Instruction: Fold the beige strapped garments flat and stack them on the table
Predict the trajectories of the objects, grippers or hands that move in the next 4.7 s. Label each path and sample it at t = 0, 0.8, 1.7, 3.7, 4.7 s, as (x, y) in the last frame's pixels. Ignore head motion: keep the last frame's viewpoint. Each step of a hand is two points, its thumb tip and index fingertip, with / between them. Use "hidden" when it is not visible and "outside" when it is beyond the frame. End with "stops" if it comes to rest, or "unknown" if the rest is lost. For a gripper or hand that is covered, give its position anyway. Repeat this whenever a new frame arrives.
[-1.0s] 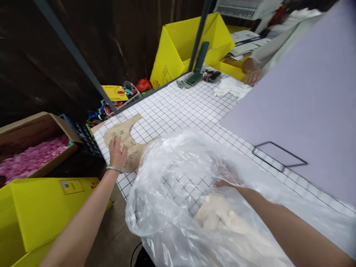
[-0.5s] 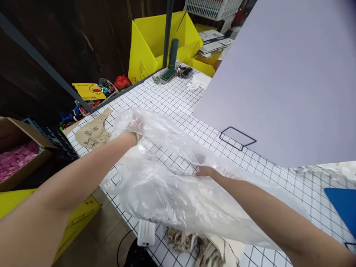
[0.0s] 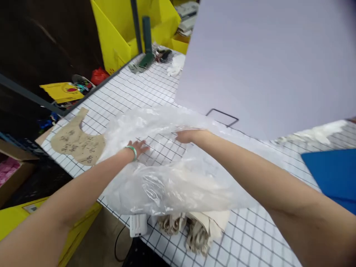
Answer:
clear plastic bag: (172, 163) (190, 154) (190, 154) (190, 154) (138, 167)
small stack of beige garments: (195, 208) (196, 208) (194, 205) (169, 159) (134, 153)
left hand: (144, 158)/(150, 149) (189, 200)/(182, 191) (183, 183)/(176, 183) (158, 169)/(153, 161) (154, 176)/(154, 177)
right hand: (167, 142)/(169, 137) (225, 204)/(222, 207) (214, 199)/(215, 199) (165, 146)/(159, 140) (130, 128)/(126, 121)

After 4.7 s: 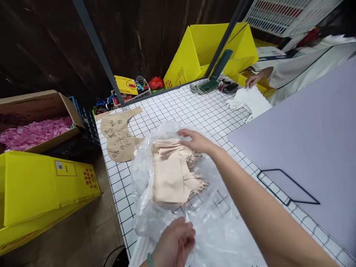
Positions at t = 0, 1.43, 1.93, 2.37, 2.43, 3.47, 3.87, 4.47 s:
clear plastic bag: (192, 204) (191, 183) (197, 188) (197, 188) (197, 188) (198, 186) hidden hidden
small stack of beige garments: (174, 172) (177, 173) (174, 175) (174, 173) (173, 173) (173, 173) (173, 172) (166, 167)
left hand: (191, 215)/(187, 214) (185, 169)/(183, 160) (174, 156)/(174, 147) (166, 161)/(169, 149) (167, 163)/(169, 150) (161, 125)/(159, 123) unknown
right hand: (180, 143)/(177, 133) (212, 144)/(217, 144) (179, 143)/(178, 141) (169, 186)/(170, 169) (170, 185)/(173, 169) (175, 154)/(185, 159) (174, 152)/(181, 155) (172, 148)/(177, 151)

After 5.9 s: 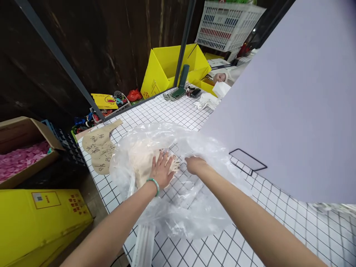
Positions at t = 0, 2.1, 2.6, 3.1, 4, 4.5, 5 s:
clear plastic bag: (178, 180) (153, 167) stops
small stack of beige garments: (151, 163) (143, 165) stops
left hand: (172, 171)/(173, 158) (277, 141)/(258, 127) (198, 111)/(196, 114) (204, 109)/(207, 112) (193, 99)/(195, 108) (186, 98)/(190, 107) (200, 103)/(203, 112)

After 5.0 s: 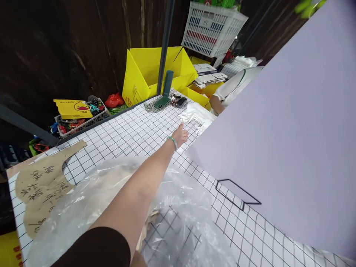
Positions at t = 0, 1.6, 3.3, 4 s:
right hand: (177, 236)/(164, 231) (210, 213)/(218, 204) (335, 266)/(302, 239) outside

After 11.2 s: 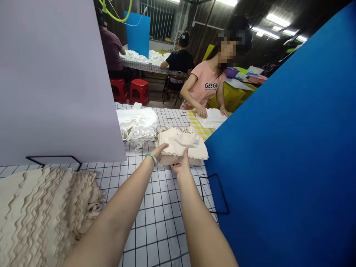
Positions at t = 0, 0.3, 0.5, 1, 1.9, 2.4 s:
thick stack of beige garments: (181, 145) (181, 145) (179, 149) (179, 144) outside outside
left hand: (170, 144)/(169, 146) (167, 149)/(166, 151) (166, 149)/(166, 152) (169, 149)/(167, 147) outside unknown
right hand: (186, 147)/(176, 150) (189, 147)/(180, 149) (185, 146)/(177, 148) (184, 147)/(180, 147) outside unknown

